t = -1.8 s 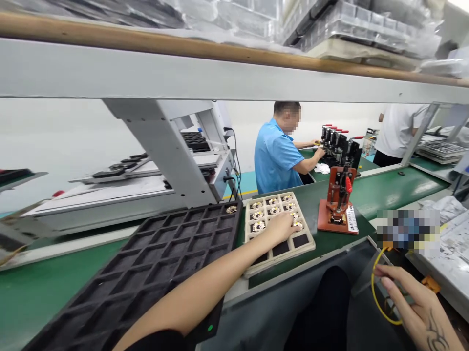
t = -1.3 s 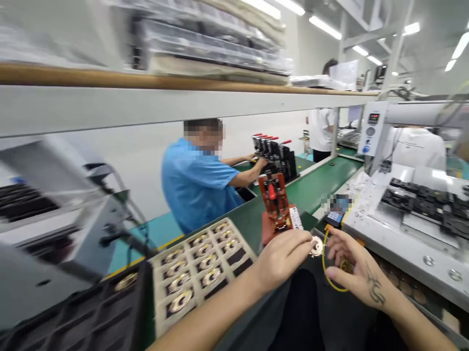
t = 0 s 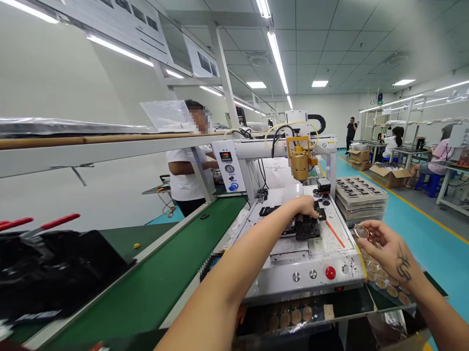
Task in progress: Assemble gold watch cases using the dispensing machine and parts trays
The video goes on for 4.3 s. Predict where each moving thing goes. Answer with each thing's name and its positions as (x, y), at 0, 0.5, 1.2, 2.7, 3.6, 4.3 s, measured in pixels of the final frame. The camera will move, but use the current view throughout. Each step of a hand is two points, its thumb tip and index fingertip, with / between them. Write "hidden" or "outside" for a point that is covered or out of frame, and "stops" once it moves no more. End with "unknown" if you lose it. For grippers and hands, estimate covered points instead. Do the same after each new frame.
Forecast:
gold watch case: (361, 231) (314, 213) hidden (309, 203) stops
gold watch case: (317, 214) (287, 197) (262, 234) (307, 332) outside outside
left hand: (321, 212)/(316, 211) (295, 205)/(295, 199) (263, 247)/(267, 235) (309, 349)/(311, 331) outside/(285, 341) outside/(284, 350)
right hand: (358, 239)/(359, 228) (312, 213)/(315, 212) (315, 211)/(316, 210) (335, 344)/(332, 343) (304, 347)/outside outside

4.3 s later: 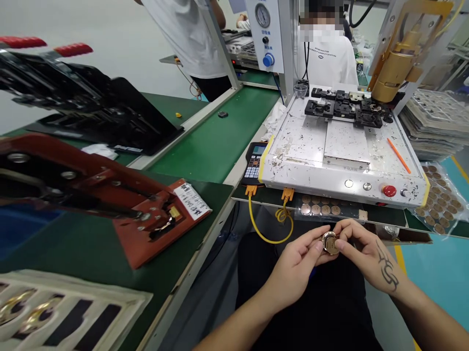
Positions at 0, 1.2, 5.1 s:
gold watch case: (331, 243) (325, 242) (158, 230)
right hand: (336, 238)/(342, 250) (331, 244)/(327, 240) unknown

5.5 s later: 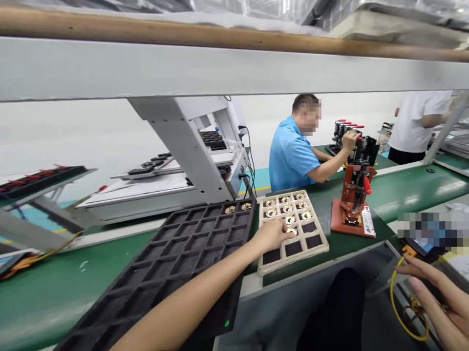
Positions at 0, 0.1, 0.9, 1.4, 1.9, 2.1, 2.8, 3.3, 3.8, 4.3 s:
gold watch case: (291, 232) (292, 229) outside hidden hidden outside outside outside stops
left hand: (293, 235)/(285, 235) (292, 232)/(285, 232) outside outside outside outside outside outside outside outside
right hand: (409, 284)/(405, 260) (418, 294)/(410, 270) outside unknown

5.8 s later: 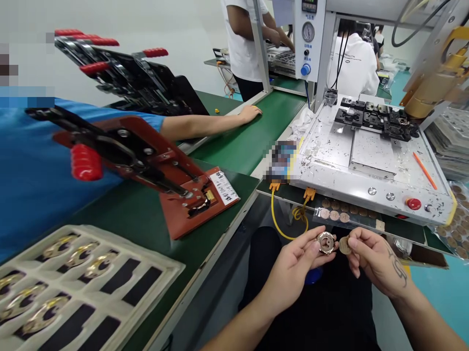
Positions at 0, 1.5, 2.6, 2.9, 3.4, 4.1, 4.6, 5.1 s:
gold watch case: (325, 243) (330, 249) (302, 242) (284, 243) (246, 199) (206, 192) (185, 209) (188, 214)
gold watch case: (199, 206) (199, 206) (199, 206) (199, 206) (199, 206) (191, 205) outside hidden
round brown disc: (344, 245) (332, 251) (302, 240) hidden hidden hidden hidden hidden
red-handled toggle press lever: (86, 162) (86, 162) (86, 162) (86, 162) outside (41, 81) (41, 81) outside
left hand: (322, 243)/(328, 228) (329, 251)/(336, 234) (304, 246)/(306, 247) (275, 248)/(277, 237) unknown
right hand: (348, 238)/(351, 248) (334, 245)/(340, 256) (307, 255)/(298, 233) (296, 243)/(278, 232) (250, 207)/(244, 192) (207, 199)/(209, 195) (184, 205)/(188, 198) unknown

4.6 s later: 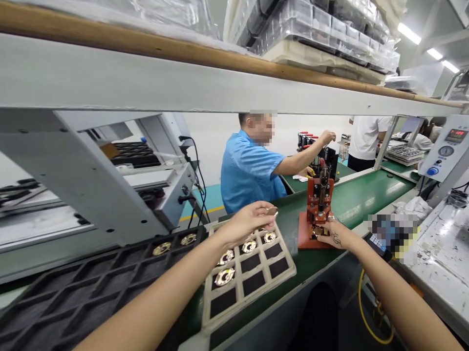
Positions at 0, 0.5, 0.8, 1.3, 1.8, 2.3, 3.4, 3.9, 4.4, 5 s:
gold watch case: (270, 211) (140, 234) (100, 262) (126, 264) (126, 264) (126, 264) hidden hidden hidden hidden
gold watch case: (224, 277) (224, 277) (224, 277) (224, 277) (221, 281) (388, 287) hidden hidden outside outside
red-handled toggle press lever: (322, 164) (329, 162) (325, 200) stops
left hand: (276, 218)/(273, 212) (157, 227)/(150, 229) (124, 248)/(115, 255) (189, 248)/(186, 249) (223, 278)/(215, 283) (380, 289)/(390, 292) outside outside outside outside
right hand: (317, 229)/(318, 225) (334, 158)/(322, 159) (327, 215)/(318, 209) unknown

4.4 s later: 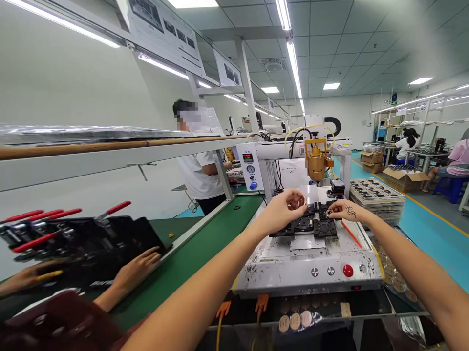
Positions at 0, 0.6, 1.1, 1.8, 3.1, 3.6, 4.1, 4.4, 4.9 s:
gold watch case: (296, 202) (273, 269) (304, 340) (302, 341) outside outside outside outside outside
round brown disc: hidden hidden (311, 318) hidden outside outside outside outside outside
left hand: (306, 209)/(304, 202) (275, 277)/(276, 260) outside/(308, 336) outside/(308, 340) outside/(297, 334) outside/(294, 337) outside/(296, 339) outside/(298, 344) outside/(279, 329)
right hand: (327, 214)/(328, 213) (353, 223)/(352, 219) (324, 311)/(321, 314) (319, 344)/(311, 347) (317, 340)/outside outside outside outside outside

